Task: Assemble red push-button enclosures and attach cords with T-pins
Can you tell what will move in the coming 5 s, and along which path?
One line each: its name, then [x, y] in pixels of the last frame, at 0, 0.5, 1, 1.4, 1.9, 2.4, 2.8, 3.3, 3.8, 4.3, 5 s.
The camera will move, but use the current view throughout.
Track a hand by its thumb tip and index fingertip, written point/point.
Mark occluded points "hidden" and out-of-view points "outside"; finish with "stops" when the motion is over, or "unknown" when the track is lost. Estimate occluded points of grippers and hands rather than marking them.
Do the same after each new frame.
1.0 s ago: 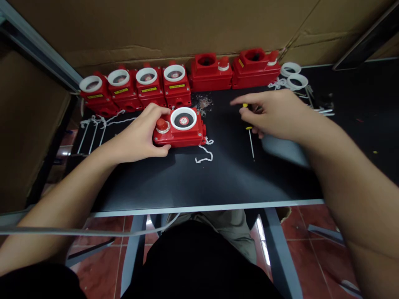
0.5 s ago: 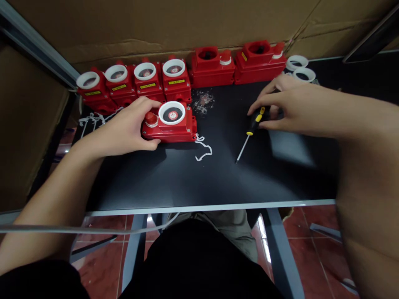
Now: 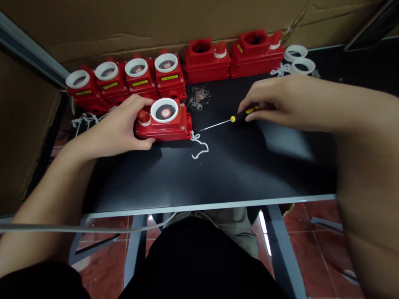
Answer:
black and yellow screwdriver: [236, 118] [231, 122] [230, 121] [229, 122] [229, 123] [229, 123] [228, 122] stops
left hand: [153, 137]/[157, 109] [152, 138]/[158, 109] [152, 138]/[158, 110] [152, 138]/[158, 112] [153, 138]/[157, 109] [153, 138]/[157, 110] [167, 140]/[167, 90] [188, 135]/[188, 133] [185, 133]/[185, 134] [178, 134]/[185, 132] [180, 134]/[187, 134]
right hand: [249, 114]/[237, 118] [239, 120]/[231, 124] [239, 121]/[229, 125] [238, 120]/[228, 125] [240, 121]/[230, 125] [241, 121]/[230, 125] [239, 121]/[229, 124] [236, 121]/[226, 123] stops

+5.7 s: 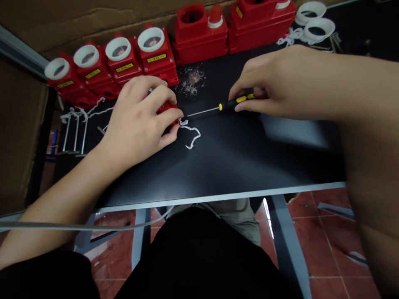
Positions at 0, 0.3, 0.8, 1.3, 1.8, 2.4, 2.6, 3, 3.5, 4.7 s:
red push-button enclosure with white ring: [152, 107] [151, 107] [151, 107] [151, 108] [148, 111] [145, 113] [143, 113] [144, 113] [145, 114] [139, 108]
black and yellow screwdriver: [224, 106] [222, 108] [221, 109] [219, 109] [218, 109] [216, 110] [217, 111] [216, 110] [216, 111] [217, 98]
left hand: [172, 125]/[182, 121] [173, 124]/[182, 120] [173, 124]/[183, 120] [176, 122]/[179, 124] [177, 121]/[176, 122] [174, 122]/[173, 121] [170, 123]/[177, 114] [162, 126]/[167, 94] [164, 125]/[165, 95] [162, 109]/[154, 93]
right hand: [238, 105]/[227, 108] [236, 108]/[226, 110] [235, 109]/[224, 112] [231, 116]/[234, 102] [233, 114]/[230, 101] [224, 116]/[222, 112] [229, 118]/[231, 102] [233, 117]/[234, 104] [234, 111]/[231, 108] [223, 97]/[227, 97]

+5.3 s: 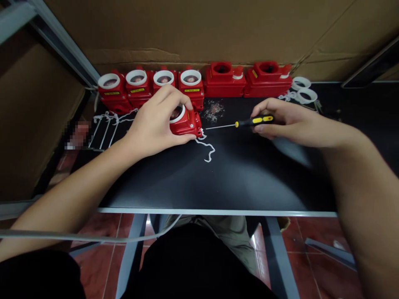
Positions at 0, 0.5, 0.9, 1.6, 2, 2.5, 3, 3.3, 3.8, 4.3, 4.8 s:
left hand: [193, 131]/[191, 114] [195, 132]/[195, 114] [195, 131]/[194, 115] [194, 131]/[201, 127] [196, 139]/[198, 121] [195, 135]/[198, 117] [194, 132]/[199, 115] [195, 133]/[199, 114] [194, 133]/[198, 114] [187, 123]/[186, 106] [192, 126]/[187, 112]
right hand: [249, 131]/[251, 121] [252, 115]/[252, 115] [261, 116]/[257, 121] [258, 116]/[256, 116] [252, 120]/[251, 121] [253, 116]/[252, 128] [253, 126]/[255, 115] [253, 123]/[257, 116] [251, 120]/[255, 124] [240, 123]/[242, 121] [245, 125]/[243, 121]

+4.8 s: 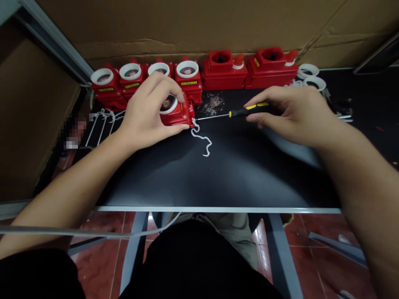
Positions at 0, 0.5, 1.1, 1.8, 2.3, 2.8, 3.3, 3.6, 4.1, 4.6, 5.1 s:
red push-button enclosure with white ring: [166, 113] [168, 117] [166, 112] [168, 117] [165, 117] [166, 125] [151, 132] [150, 132] [147, 134] [144, 131] [144, 131]
black and yellow screwdriver: [234, 114] [235, 116] [235, 110] [235, 117] [251, 134] [219, 157] [249, 144] stops
white cord: [205, 139] [206, 139] [204, 138] [205, 139] [204, 139] [203, 138] [196, 139] [197, 141] [214, 122] [218, 119] [225, 125]
left hand: [189, 122]/[183, 107] [192, 124]/[188, 111] [189, 121]/[179, 103] [188, 124]/[191, 110] [182, 128]/[190, 112] [187, 128]/[186, 109] [172, 133]/[170, 119] [173, 131]/[169, 119] [168, 131]/[165, 127] stops
right hand: [245, 119]/[243, 114] [245, 109]/[252, 123] [247, 117]/[245, 108] [244, 103]/[258, 129] [246, 118]/[253, 126] [205, 144]/[214, 144] [228, 125]/[221, 122] [208, 146]/[207, 152] [255, 114]/[256, 120] [257, 109]/[264, 115] [279, 118]/[283, 127]

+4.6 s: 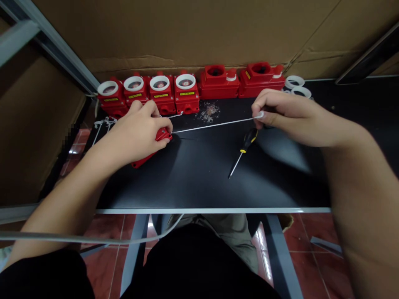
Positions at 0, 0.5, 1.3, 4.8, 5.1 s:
white cord: [215, 125] [221, 131] [187, 148] [193, 156] [195, 156]
left hand: [166, 138]/[167, 134] [166, 138]/[167, 134] [167, 138]/[167, 139] [199, 160]/[203, 166] [200, 161]/[203, 166]
right hand: [249, 117]/[256, 122] [265, 126]/[271, 133] [256, 148]/[264, 150] [309, 100]/[316, 108] [310, 102]/[317, 108]

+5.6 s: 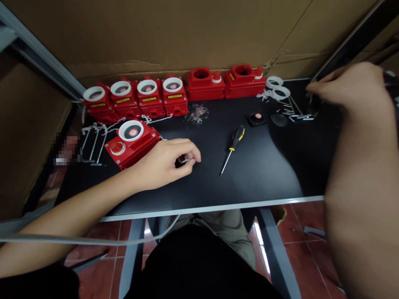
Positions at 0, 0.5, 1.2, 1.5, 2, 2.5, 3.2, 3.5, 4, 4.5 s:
white cord: [186, 159] [185, 159] [171, 129] [177, 131] [183, 134] [187, 134] [171, 140] [169, 145] [182, 147] [177, 140]
metal T-pin: hidden [329, 85] [192, 120] [197, 132] [195, 137] [196, 137] [196, 137] [196, 141] [196, 144] [201, 148]
left hand: [192, 161]/[196, 165] [191, 158]/[196, 161] [193, 135]/[169, 130] [194, 136]/[167, 133] [196, 139]/[166, 135] [196, 139]/[168, 136] [192, 140]/[184, 130] [185, 140]/[189, 145] [182, 142]/[183, 147] [185, 126]/[177, 130]

